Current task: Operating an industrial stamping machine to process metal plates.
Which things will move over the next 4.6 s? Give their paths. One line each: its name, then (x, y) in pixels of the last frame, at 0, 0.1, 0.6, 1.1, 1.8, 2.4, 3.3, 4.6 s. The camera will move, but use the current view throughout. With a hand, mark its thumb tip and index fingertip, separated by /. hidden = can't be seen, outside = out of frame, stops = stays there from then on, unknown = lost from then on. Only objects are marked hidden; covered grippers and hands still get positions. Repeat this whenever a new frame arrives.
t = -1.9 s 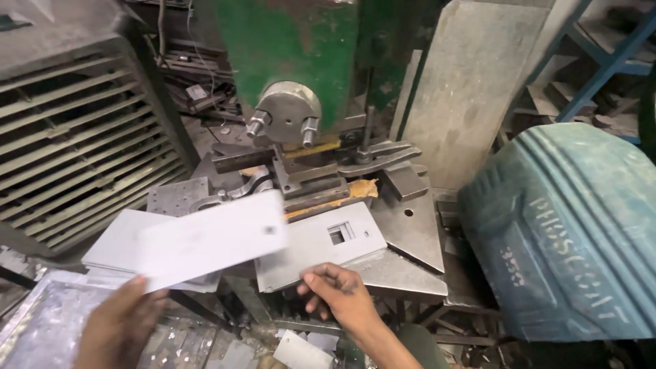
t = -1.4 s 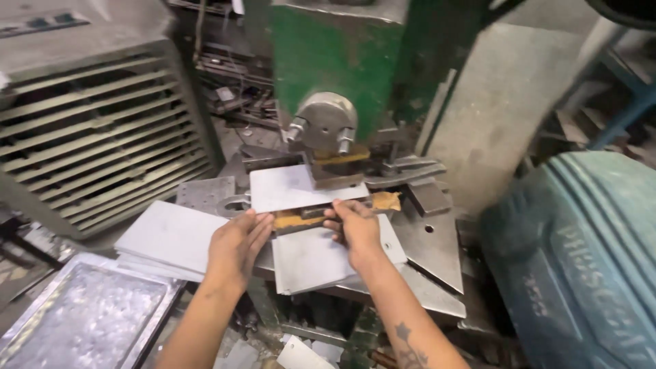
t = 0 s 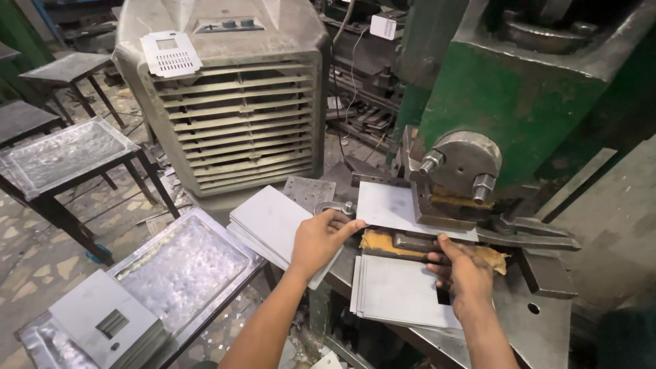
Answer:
grey rectangular metal plate: (412, 212) (414, 212) (418, 213) (419, 211) (433, 297) (437, 303) stops
grey rectangular metal plate: (279, 225) (279, 225) (279, 225) (279, 225) (287, 228) (308, 231) (414, 217) (422, 216)
left hand: (363, 225)/(345, 227) (363, 225)/(346, 228) (366, 226)/(349, 226) (369, 222)/(370, 215) (257, 228)/(219, 237) (246, 224)/(243, 229) (368, 232)/(352, 215) (369, 228)/(354, 227)
right hand: (442, 236)/(438, 247) (441, 237)/(439, 246) (446, 238)/(443, 247) (445, 233)/(438, 238) (442, 318)/(432, 330) (432, 323)/(420, 332) (440, 239)/(438, 248) (451, 238)/(448, 249)

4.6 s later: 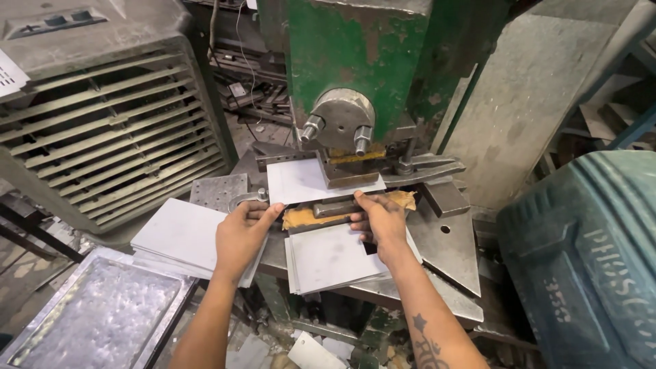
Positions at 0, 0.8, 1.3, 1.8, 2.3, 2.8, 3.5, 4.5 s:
grey rectangular metal plate: (322, 180) (326, 186) (351, 256) (346, 255) stops
grey rectangular metal plate: (190, 235) (190, 235) (202, 240) (200, 236) (195, 237) (209, 255) (321, 184) (320, 180)
left hand: (279, 207)/(267, 211) (288, 213)/(285, 209) (175, 237)/(121, 232) (138, 245)/(127, 250) (141, 249)/(128, 254) (140, 267)/(150, 272) (265, 210)/(264, 207) (274, 206)/(261, 203)
right hand: (358, 192)/(360, 203) (362, 192)/(353, 203) (372, 260)/(368, 267) (362, 275)/(359, 297) (356, 275)/(352, 292) (334, 301)/(326, 312) (346, 198)/(345, 204) (347, 197)/(348, 205)

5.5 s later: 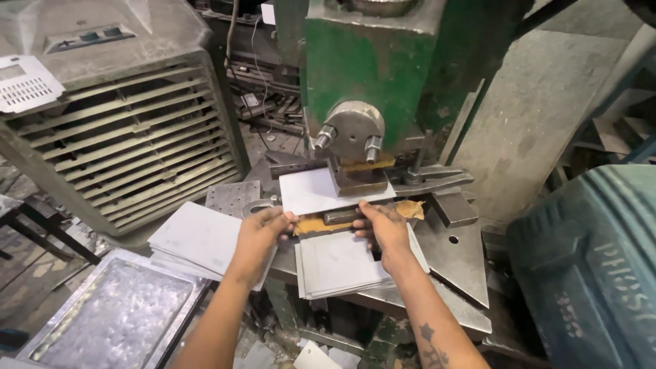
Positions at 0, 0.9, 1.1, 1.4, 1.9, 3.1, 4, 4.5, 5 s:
grey rectangular metal plate: (334, 191) (358, 258) (356, 256) (356, 256) (356, 256) (356, 256) (356, 256) hidden hidden
grey rectangular metal plate: (203, 238) (192, 256) (182, 254) (291, 229) (326, 190) (330, 184) (332, 186) (353, 230) (355, 257)
grey rectangular metal plate: hidden (206, 230) (206, 230) (206, 230) (206, 230) (206, 230) (206, 230) (206, 230) (198, 248)
left hand: (288, 217)/(291, 212) (165, 258)/(153, 257) (109, 263)/(123, 265) (221, 235)/(231, 239) (272, 220)/(278, 214) (285, 213)/(266, 211) (284, 210)/(277, 204) (277, 249)/(272, 240) (166, 253)/(138, 275)
right hand: (363, 203)/(361, 215) (378, 272)/(375, 292) (375, 277)/(371, 296) (344, 276)/(341, 269) (353, 203)/(353, 207) (359, 200)/(359, 210) (359, 201)/(359, 211) (368, 246)/(364, 246) (371, 270)/(367, 293)

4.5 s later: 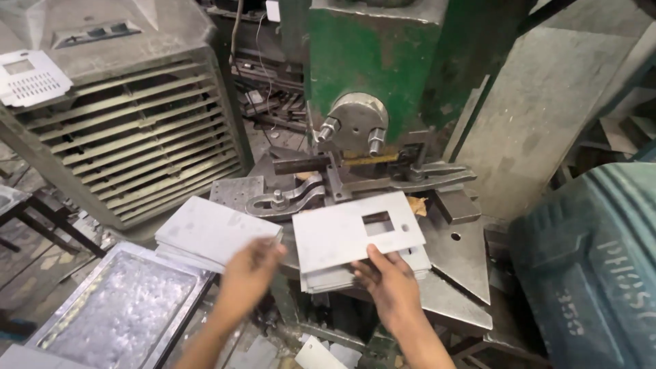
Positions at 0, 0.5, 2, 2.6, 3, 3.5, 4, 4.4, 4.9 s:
grey rectangular metal plate: (358, 231) (358, 258) stops
grey rectangular metal plate: (218, 232) (204, 246) (294, 226) (327, 186) (336, 189) stops
left hand: (281, 249)/(276, 241) (172, 252)/(143, 274) (220, 243)/(227, 248) (274, 225)/(272, 217) (299, 222)/(290, 207) (282, 212)/(266, 209) (286, 213)/(269, 218) (285, 213)/(269, 219) (282, 210)/(276, 206)
right hand: (373, 247)/(368, 247) (374, 272)/(371, 295) (347, 276)/(344, 266) (359, 200)/(358, 208) (369, 202)/(369, 211) stops

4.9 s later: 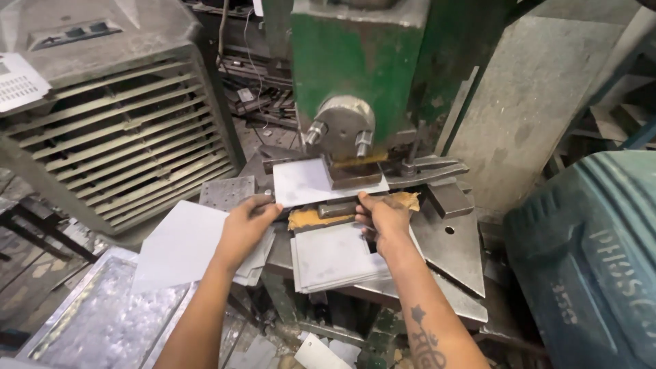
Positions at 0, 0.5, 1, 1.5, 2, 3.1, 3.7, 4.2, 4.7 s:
grey rectangular metal plate: (328, 181) (345, 212) (360, 250) (352, 255) stops
grey rectangular metal plate: (193, 255) (193, 255) (216, 261) (334, 219) (323, 181) (330, 183) (330, 183) (330, 184) (341, 195)
left hand: (276, 204)/(270, 200) (245, 231)/(237, 222) (154, 263)/(150, 271) (274, 208)/(288, 212) (265, 206)/(266, 200) (289, 208)/(274, 207) (289, 205)/(277, 207) (290, 206)/(271, 200) (272, 206)/(285, 228)
right hand: (361, 194)/(365, 202) (370, 224)/(368, 225) (385, 264)/(382, 280) (353, 248)/(347, 248) (347, 195)/(347, 202) (364, 195)/(369, 205) stops

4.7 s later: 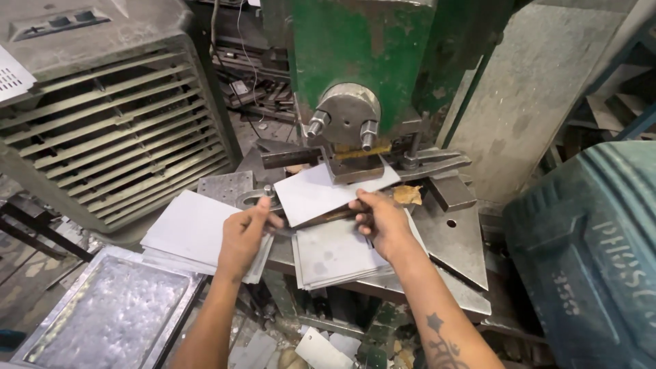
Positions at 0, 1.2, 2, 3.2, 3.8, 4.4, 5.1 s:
grey rectangular metal plate: (336, 190) (358, 246) (353, 252) stops
grey rectangular metal plate: (197, 228) (165, 233) (304, 221) (325, 177) (328, 175) (330, 178) (337, 190)
grey rectangular metal plate: hidden (234, 233) (190, 245) stops
left hand: (266, 202)/(279, 224) (85, 243)/(97, 242) (237, 230)/(242, 227) (280, 202)/(259, 191) (277, 203)/(266, 207) (279, 201)/(268, 204) (265, 203)/(279, 212)
right hand: (362, 192)/(363, 197) (370, 282)/(363, 296) (347, 259)/(341, 253) (359, 190)/(359, 202) (358, 190)/(359, 202) (358, 190)/(360, 203) (359, 192)/(356, 196)

